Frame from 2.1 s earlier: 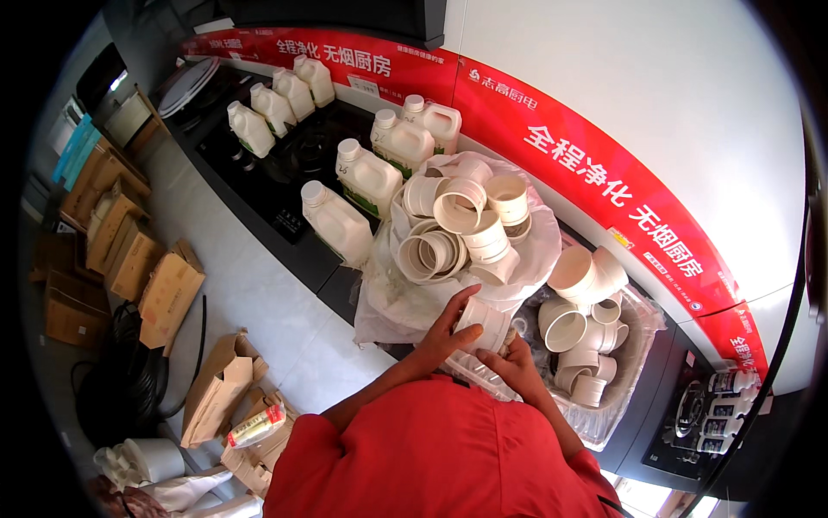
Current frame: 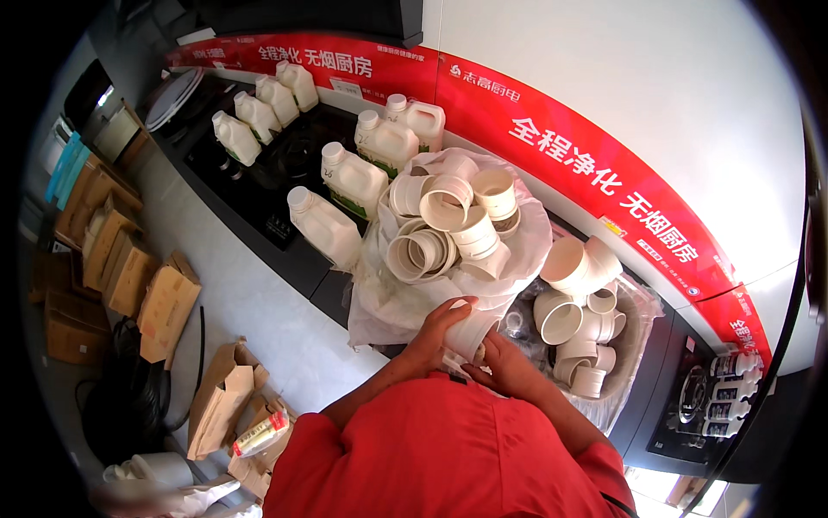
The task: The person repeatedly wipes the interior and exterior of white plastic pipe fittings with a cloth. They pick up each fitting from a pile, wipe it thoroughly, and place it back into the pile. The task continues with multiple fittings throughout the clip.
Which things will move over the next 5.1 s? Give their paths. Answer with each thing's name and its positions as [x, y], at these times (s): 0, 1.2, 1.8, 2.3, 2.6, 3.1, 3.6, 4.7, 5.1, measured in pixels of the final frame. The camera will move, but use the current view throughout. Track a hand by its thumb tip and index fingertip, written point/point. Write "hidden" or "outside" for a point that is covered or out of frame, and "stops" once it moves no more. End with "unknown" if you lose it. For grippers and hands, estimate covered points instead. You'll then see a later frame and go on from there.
white plastic pipe coupling: [470, 330] [467, 320] [468, 319] [471, 308] [469, 318] [470, 314] [482, 307] [470, 315] [478, 310]
beige wiping cloth: [480, 354] [480, 343] [489, 334] [497, 326] hidden hidden hidden hidden hidden
left hand: [464, 304]/[477, 301] [458, 299]/[475, 290] [464, 303]/[473, 284] [471, 313]/[467, 270] [466, 306]/[472, 285] [465, 303]/[469, 274] [476, 304]/[478, 274] stops
right hand: [468, 371]/[469, 335] [472, 350]/[472, 329] [471, 351]/[469, 330] [467, 346]/[468, 312] [470, 353]/[466, 328] [464, 351]/[465, 321] [476, 344]/[479, 317] [469, 351]/[468, 327] [474, 345]/[474, 317]

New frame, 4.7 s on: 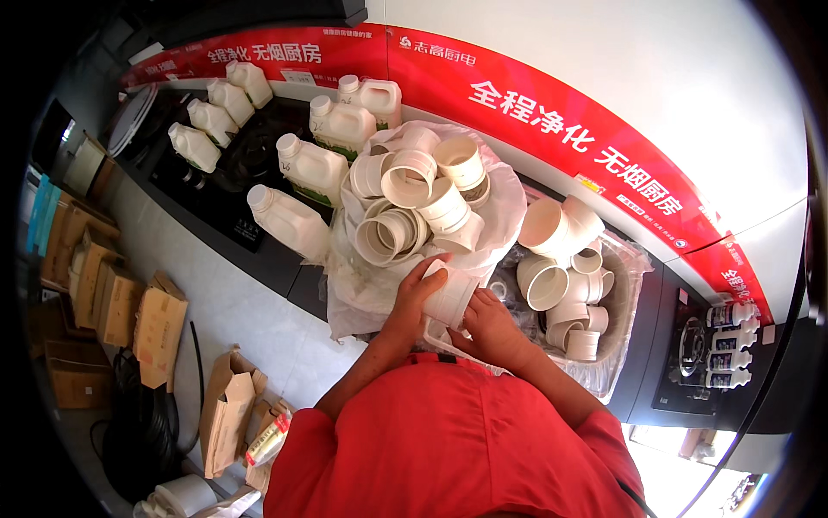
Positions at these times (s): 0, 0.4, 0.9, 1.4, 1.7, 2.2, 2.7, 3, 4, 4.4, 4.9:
white plastic pipe coupling: [449, 293] [456, 287] [454, 291] [455, 286] [457, 285] [454, 288] [451, 288] [455, 283] [464, 256] [464, 257] [451, 259]
left hand: [440, 273]/[449, 257] [454, 281]/[450, 250] [446, 276]/[452, 260] [450, 279]/[448, 253] [454, 286]/[454, 258] [448, 277]/[450, 254] [445, 277]/[447, 250] [447, 279]/[452, 252] [447, 260]/[451, 222] [449, 257]/[454, 235] [441, 256]/[446, 234]
right hand: [454, 330]/[448, 306] [457, 324]/[454, 295] [458, 327]/[454, 300] [452, 325]/[450, 297] [457, 319]/[455, 295] [454, 324]/[449, 299] [451, 327]/[446, 296] [454, 323]/[449, 296] [463, 288]/[459, 260] [457, 294]/[458, 266] [444, 302]/[444, 268]

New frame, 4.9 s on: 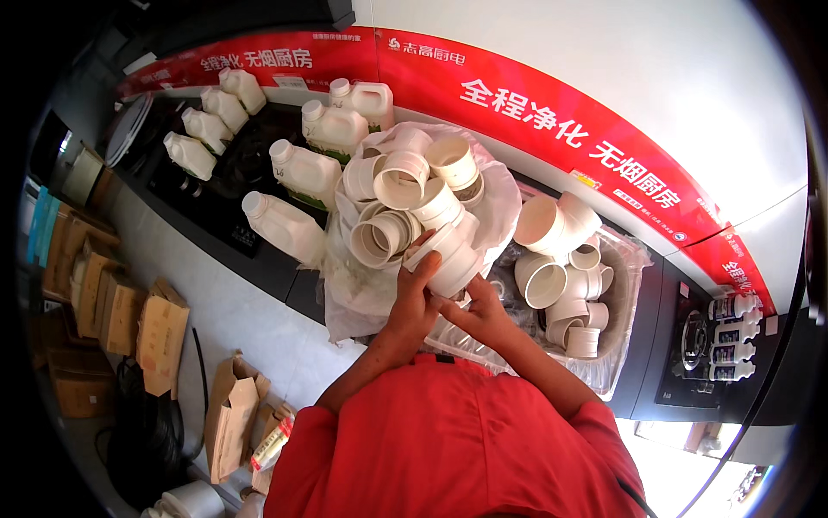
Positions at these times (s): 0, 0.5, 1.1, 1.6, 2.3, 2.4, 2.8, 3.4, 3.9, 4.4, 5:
white plastic pipe coupling: [445, 260] [449, 253] [460, 250] [448, 255] [448, 257] [453, 254] [453, 256] [458, 251] [452, 261] [456, 261] [447, 271]
left hand: [434, 257]/[440, 235] [434, 253]/[446, 229] [443, 247]/[457, 228] [443, 251]/[449, 239] [440, 247]/[448, 236] [440, 246]/[451, 234] [442, 258]/[460, 243] [452, 252]/[460, 236] [449, 260]/[457, 249] [445, 264]/[463, 246] [444, 260]/[449, 249]
right hand: [439, 303]/[438, 269] [454, 282]/[444, 259] [477, 263]/[459, 251] [443, 292]/[440, 266] [445, 300]/[440, 271] [450, 293]/[446, 265] [461, 282]/[450, 263] [457, 286]/[451, 262] [446, 304]/[446, 273] [465, 287]/[457, 263] [448, 310]/[441, 288]

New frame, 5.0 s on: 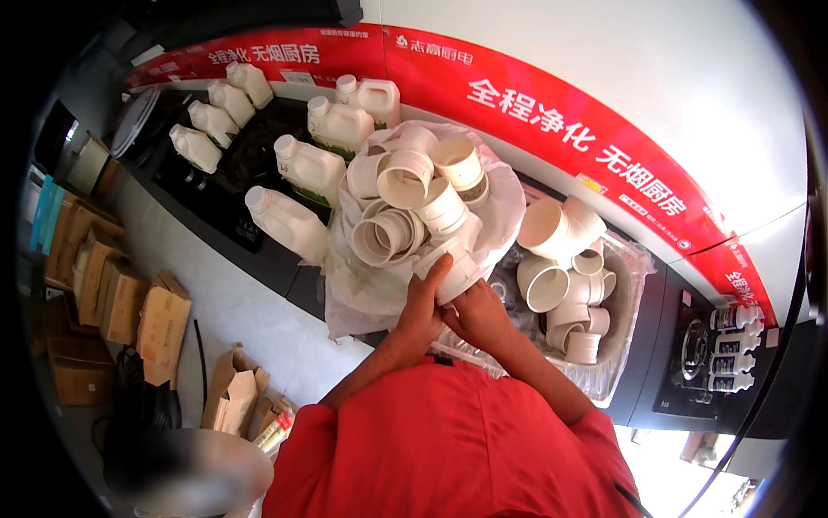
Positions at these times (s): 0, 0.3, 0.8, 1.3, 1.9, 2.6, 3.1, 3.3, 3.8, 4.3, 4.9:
white plastic pipe coupling: [449, 269] [432, 257] [432, 238] [437, 262] [433, 271] [411, 273] [416, 276] [450, 305] [445, 312] [452, 300] [463, 307]
beige wiping cloth: hidden [453, 307] [505, 267] [516, 257] [494, 269] [465, 274] [525, 288] [514, 278] [511, 298] [522, 303] [499, 303]
left hand: [446, 258]/[452, 248] [426, 247]/[433, 235] [396, 220]/[434, 212] [397, 246]/[459, 235] [385, 256]/[451, 238] [346, 258]/[422, 226] [370, 274]/[449, 239] [421, 305]/[487, 275] [420, 321]/[470, 286] [443, 329]/[464, 269] [477, 340]/[486, 274]
right hand: [449, 309]/[442, 287] [470, 323]/[461, 301] [523, 288]/[511, 258] [508, 286]/[521, 246] [511, 282]/[514, 244] [489, 281]/[491, 258] [553, 253]/[541, 245] [540, 258]/[535, 246] [533, 267]/[533, 245] [532, 296]/[529, 276] [485, 331]/[493, 294]

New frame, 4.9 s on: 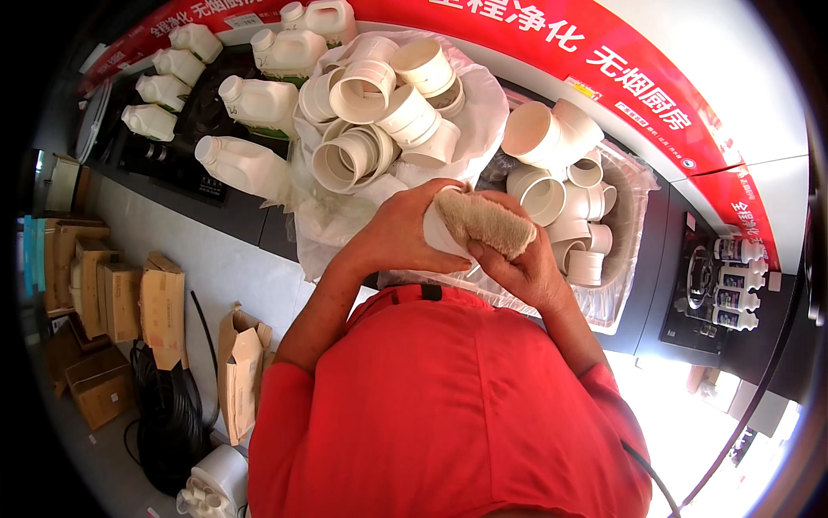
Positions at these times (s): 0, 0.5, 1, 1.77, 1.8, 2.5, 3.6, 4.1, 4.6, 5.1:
white plastic pipe coupling: [444, 229] [452, 214] [455, 194] [456, 235] [457, 235] [442, 206] [461, 197] [449, 216] [477, 205] [465, 224]
beige wiping cloth: [485, 221] [496, 232] [511, 208] [515, 185] [513, 186] [489, 220] [501, 221] [468, 242] [505, 257] [478, 270]
left hand: [463, 267]/[468, 189] [458, 244]/[473, 175] [464, 208]/[445, 147] [448, 241]/[473, 185] [444, 239]/[472, 184] [426, 185]/[451, 166] [451, 204]/[442, 158] [446, 198]/[447, 175] [461, 222]/[454, 168] [453, 220]/[469, 202]
right hand: [472, 257]/[476, 212] [465, 259]/[464, 219] [477, 221]/[477, 185] [505, 191]/[522, 171] [503, 191]/[518, 170] [488, 217]/[490, 191] [467, 236]/[462, 220] [447, 257]/[439, 229] [494, 229]/[481, 209] [450, 278]/[446, 241]

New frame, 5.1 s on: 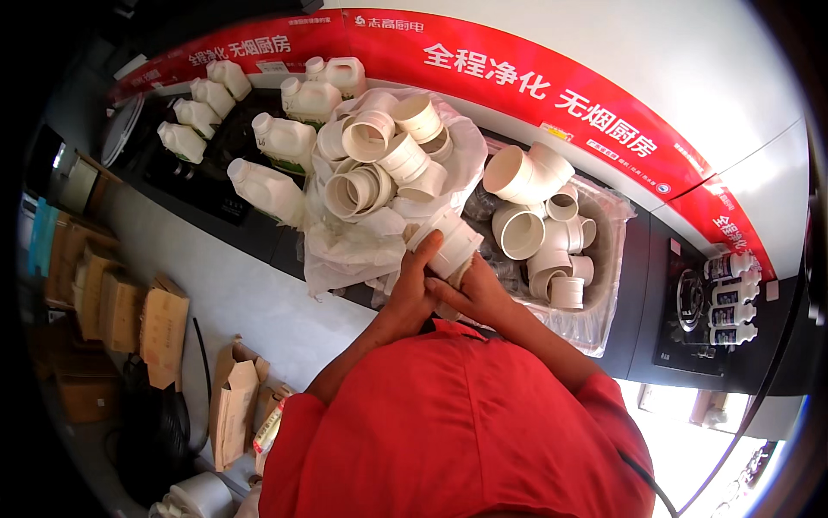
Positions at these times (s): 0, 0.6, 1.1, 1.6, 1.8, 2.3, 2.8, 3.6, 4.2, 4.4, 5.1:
white plastic pipe coupling: [446, 242] [465, 247] [475, 262] [481, 253] [475, 265] [487, 260] [488, 263] [481, 262] [493, 251] [481, 242] [496, 274]
beige wiping cloth: [457, 280] [484, 296] [486, 314] [498, 308] [490, 319] [511, 298] hidden hidden [508, 306] [516, 284] [538, 238]
left hand: [434, 235]/[451, 227] [448, 242]/[466, 226] [463, 253]/[478, 250] [466, 255]/[481, 243] [468, 259]/[480, 252] [483, 264]/[488, 247] [482, 256]/[490, 252] [477, 255]/[489, 252] [485, 251]/[497, 243] [465, 237]/[479, 228] [482, 270]/[505, 251]
right hand: [432, 285]/[429, 256] [485, 256]/[459, 255] [477, 286]/[465, 271] [500, 268]/[473, 270] [476, 298]/[462, 275] [515, 260]/[484, 265] [483, 295]/[476, 275] [482, 291]/[473, 273] [499, 289]/[486, 269] [507, 297]/[497, 278] [524, 252]/[530, 228]

